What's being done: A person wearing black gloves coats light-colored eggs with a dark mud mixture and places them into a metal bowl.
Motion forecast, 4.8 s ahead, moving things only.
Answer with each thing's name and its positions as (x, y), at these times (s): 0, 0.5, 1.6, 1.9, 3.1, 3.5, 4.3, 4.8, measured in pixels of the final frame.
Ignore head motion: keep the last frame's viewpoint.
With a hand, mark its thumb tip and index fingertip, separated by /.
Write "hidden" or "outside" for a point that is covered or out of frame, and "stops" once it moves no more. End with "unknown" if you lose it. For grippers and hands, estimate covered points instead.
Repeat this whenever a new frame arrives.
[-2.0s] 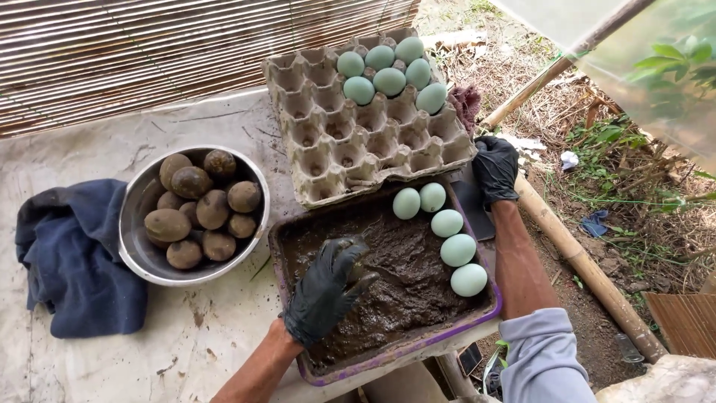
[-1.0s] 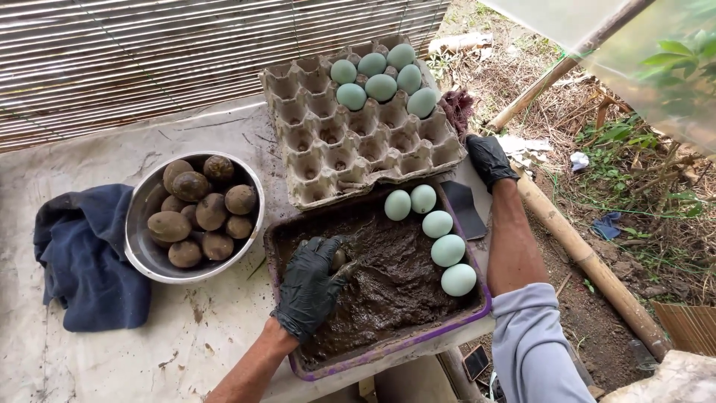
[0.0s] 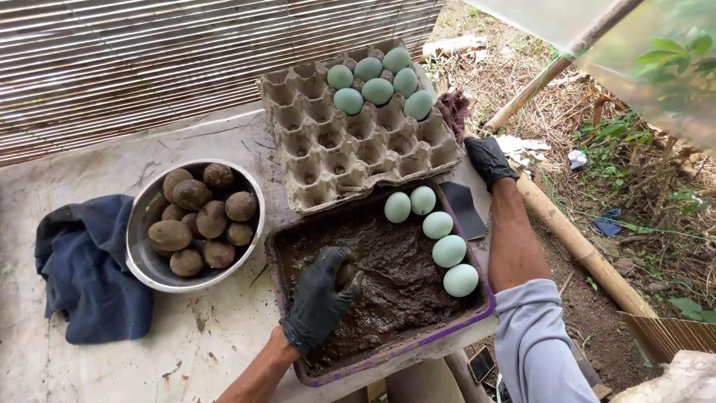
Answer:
mud-coated egg: (343, 274) (347, 267) (344, 271) (341, 267) (329, 258) (321, 271) (226, 242) (228, 239)
left hand: (353, 273)/(353, 264) (359, 286)/(364, 244) (368, 284)/(365, 256) (350, 265)/(360, 261) (351, 274)/(341, 242) (317, 242)/(331, 244) (250, 239)/(229, 219) (234, 241)/(215, 215)

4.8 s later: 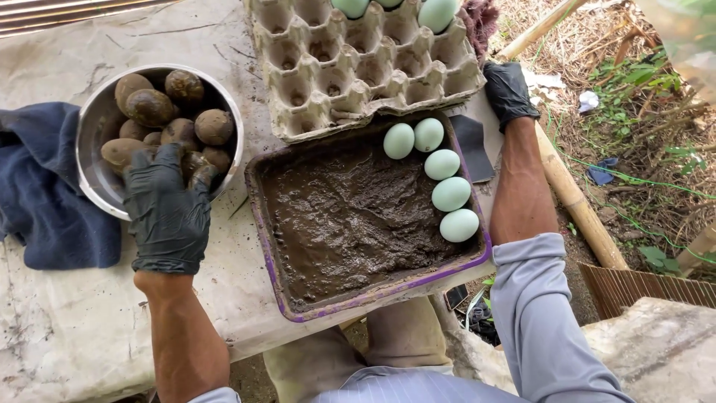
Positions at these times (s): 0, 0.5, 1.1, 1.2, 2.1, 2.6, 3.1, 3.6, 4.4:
pale blue-green egg: (398, 141) (396, 140) (364, 187) (363, 197) (330, 218) (345, 207) (326, 209) (326, 207) (318, 200)
left hand: (202, 169)/(176, 137) (384, 186)/(412, 160) (369, 186)/(373, 159) (372, 198)/(375, 176) (306, 222)/(310, 200) (338, 212)/(358, 199) (326, 184)/(344, 196) (352, 225)/(346, 200) (341, 220)/(331, 185)

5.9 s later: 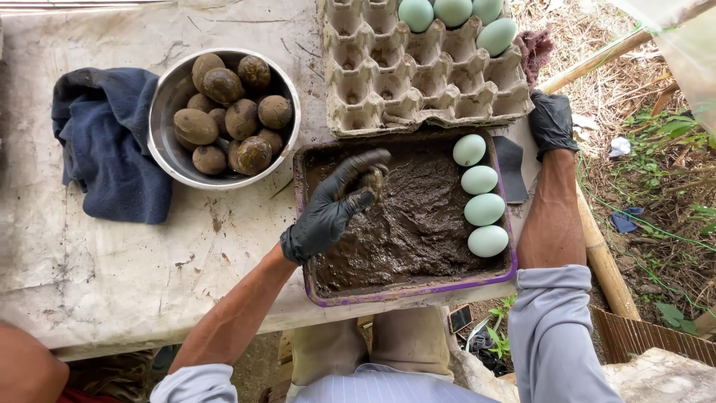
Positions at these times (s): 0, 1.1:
pale blue-green egg: (370, 182) (178, 81)
left hand: (380, 189)/(386, 158) (203, 51)/(185, 28)
right hand: (532, 91)/(535, 105) (552, 98)/(543, 86)

